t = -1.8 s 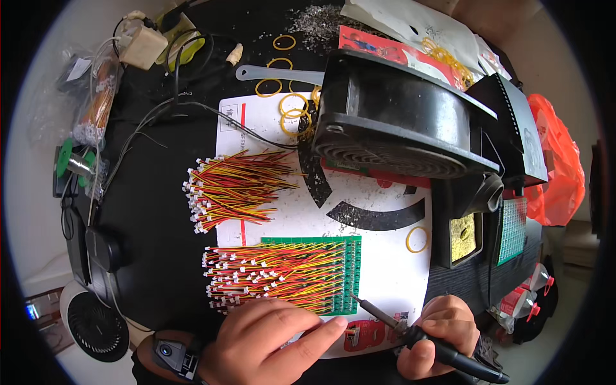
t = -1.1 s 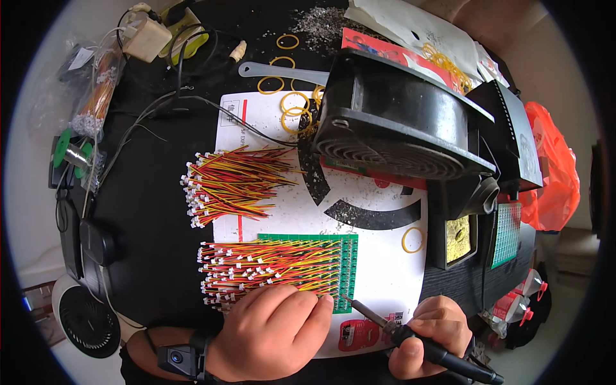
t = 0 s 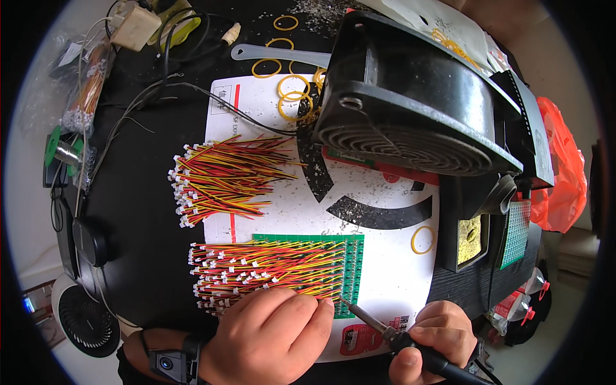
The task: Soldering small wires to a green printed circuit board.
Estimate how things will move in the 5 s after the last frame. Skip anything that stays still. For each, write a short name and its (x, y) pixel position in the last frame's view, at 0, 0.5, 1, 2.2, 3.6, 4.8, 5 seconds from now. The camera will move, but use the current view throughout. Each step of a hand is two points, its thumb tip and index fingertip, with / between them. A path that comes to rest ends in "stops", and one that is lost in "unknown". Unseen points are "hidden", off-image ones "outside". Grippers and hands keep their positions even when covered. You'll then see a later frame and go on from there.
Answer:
black soldering iron: (412, 346) (418, 351) (413, 349) (410, 349) (412, 349) (431, 351) (428, 349)
left hand: (316, 317)/(327, 304) (312, 319)/(324, 307) (316, 323)/(328, 312) (315, 322)/(327, 311) (316, 320)/(320, 310) (286, 294)/(302, 279) (205, 228)/(211, 210)
right hand: (399, 350)/(422, 332) (411, 357)/(430, 336) (404, 352)/(423, 335) (402, 351)/(422, 336) (402, 351)/(421, 337) (445, 352)/(448, 340) (443, 345)/(437, 351)

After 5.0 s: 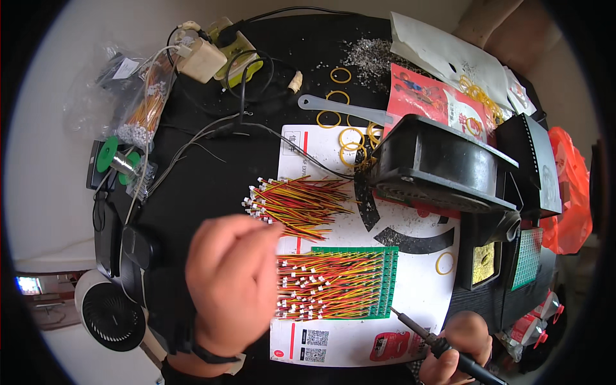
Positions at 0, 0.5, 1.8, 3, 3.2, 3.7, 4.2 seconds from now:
black soldering iron: (445, 350) (450, 354) (444, 351) (434, 345) stops
three-wire lead with white connector: hidden hidden (372, 329) (362, 306) (361, 307) stops
left hand: (271, 247)/(281, 233) (242, 224)/(249, 218) (355, 329)/(373, 321) (349, 326)/(365, 311) (349, 327)/(365, 312) (351, 327)/(367, 312) (351, 328)/(364, 317)
right hand: (457, 349)/(451, 350) (455, 354)/(457, 346) (445, 354)/(455, 336) (424, 347)/(440, 334) (423, 348)/(440, 334) (431, 350)/(446, 337) (424, 350)/(442, 335)

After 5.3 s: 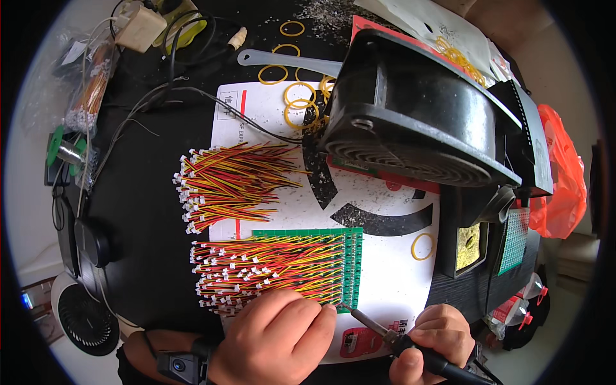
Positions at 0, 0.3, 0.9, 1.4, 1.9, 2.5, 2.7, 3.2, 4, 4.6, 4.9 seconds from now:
black soldering iron: (412, 349) (408, 349) (409, 351) (416, 352) (413, 351) (418, 354) (426, 354) stops
three-wire lead with white connector: hidden hidden hidden hidden hidden hidden hidden hidden (314, 341) (300, 336) (301, 315)
left hand: (317, 324)/(327, 312) (315, 326)/(323, 313) (315, 327)/(323, 314) (315, 328)/(323, 312) (312, 331)/(319, 313) (309, 325)/(323, 310) (318, 327)/(336, 311) (191, 216)/(190, 204) (280, 329)/(297, 329) (294, 329)/(298, 327) (300, 333)/(304, 299)
right hand: (400, 351)/(420, 336) (399, 351)/(419, 336) (397, 353)/(419, 336) (395, 354)/(418, 338) (401, 353)/(421, 336) (411, 356)/(427, 339) (429, 353)/(437, 339) (437, 348)/(425, 356) (427, 358)/(441, 339) stops

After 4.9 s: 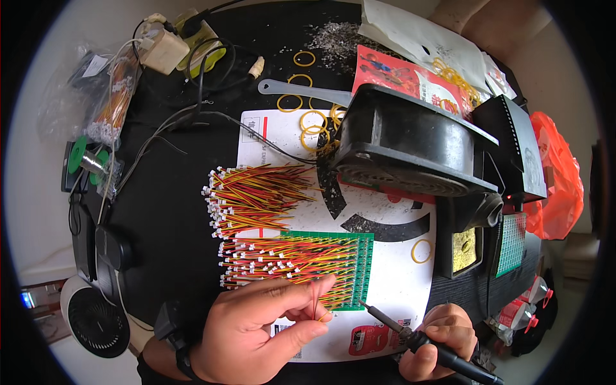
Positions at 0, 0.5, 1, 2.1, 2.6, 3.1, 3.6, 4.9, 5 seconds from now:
black soldering iron: (427, 346) (433, 348) (425, 346) (409, 344) (409, 345) (417, 348) (423, 347) (419, 347) (416, 347)
three-wire lead with white connector: (316, 310) (346, 340) (345, 336) (335, 307) stops
left hand: (314, 326)/(319, 295) (323, 330)/(337, 318) (328, 332)/(339, 319) (323, 326)/(330, 308) (323, 326)/(330, 307) (325, 325)/(330, 307) (327, 329)/(331, 320) (329, 330)/(336, 317) (329, 330)/(335, 316)
right hand: (426, 346)/(436, 331) (427, 346)/(438, 330) (415, 351)/(433, 333) (398, 348)/(417, 332) (398, 347)/(416, 332) (401, 351)/(420, 335) (421, 348)/(433, 334) (415, 350)/(429, 335) (410, 348)/(425, 333)

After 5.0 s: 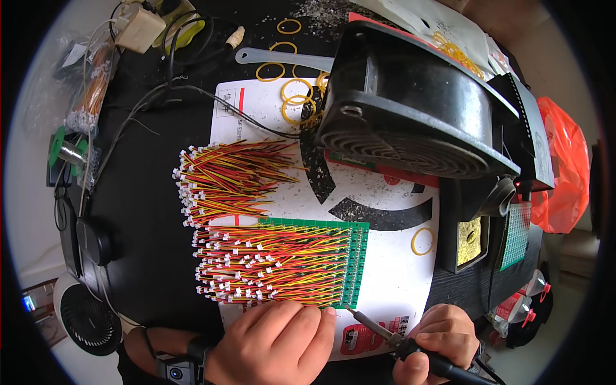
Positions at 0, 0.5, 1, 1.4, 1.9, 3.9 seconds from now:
right hand: (410, 354)/(427, 337) (398, 352)/(420, 337) (405, 354)/(422, 338) (397, 355)/(417, 341) (391, 355)/(414, 340) (402, 353)/(421, 337)

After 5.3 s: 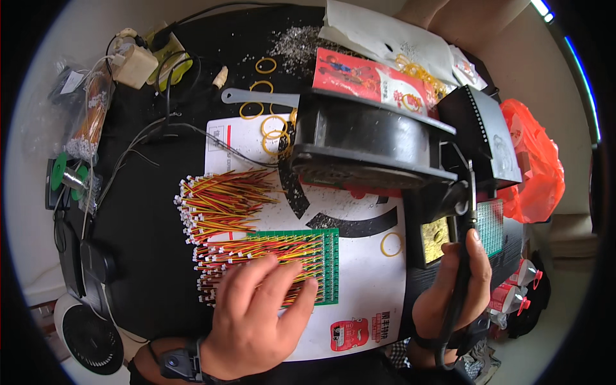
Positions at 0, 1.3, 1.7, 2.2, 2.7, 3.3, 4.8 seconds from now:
black soldering iron: (468, 248) (502, 255) (489, 258) (485, 257) (484, 259) (483, 282) (456, 310)
green circuit board with wires: (294, 268) (294, 281) (289, 282) (289, 282) (294, 280) (290, 294) (295, 309)
three-wire lead with white connector: hidden (221, 250) (221, 250) (222, 250) (241, 269) (271, 297) (290, 297)
left hand: (304, 308)/(310, 291) (283, 310)/(301, 285) (187, 233)/(190, 222) (197, 253)/(197, 243) (278, 294)/(278, 292) (273, 300)/(277, 284) (286, 294)/(287, 288)
right hand: (465, 265)/(488, 240) (494, 293)/(510, 252) (483, 294)/(499, 254) (482, 293)/(498, 253) (478, 303)/(496, 258) (476, 312)/(504, 281) (472, 338)/(470, 288)

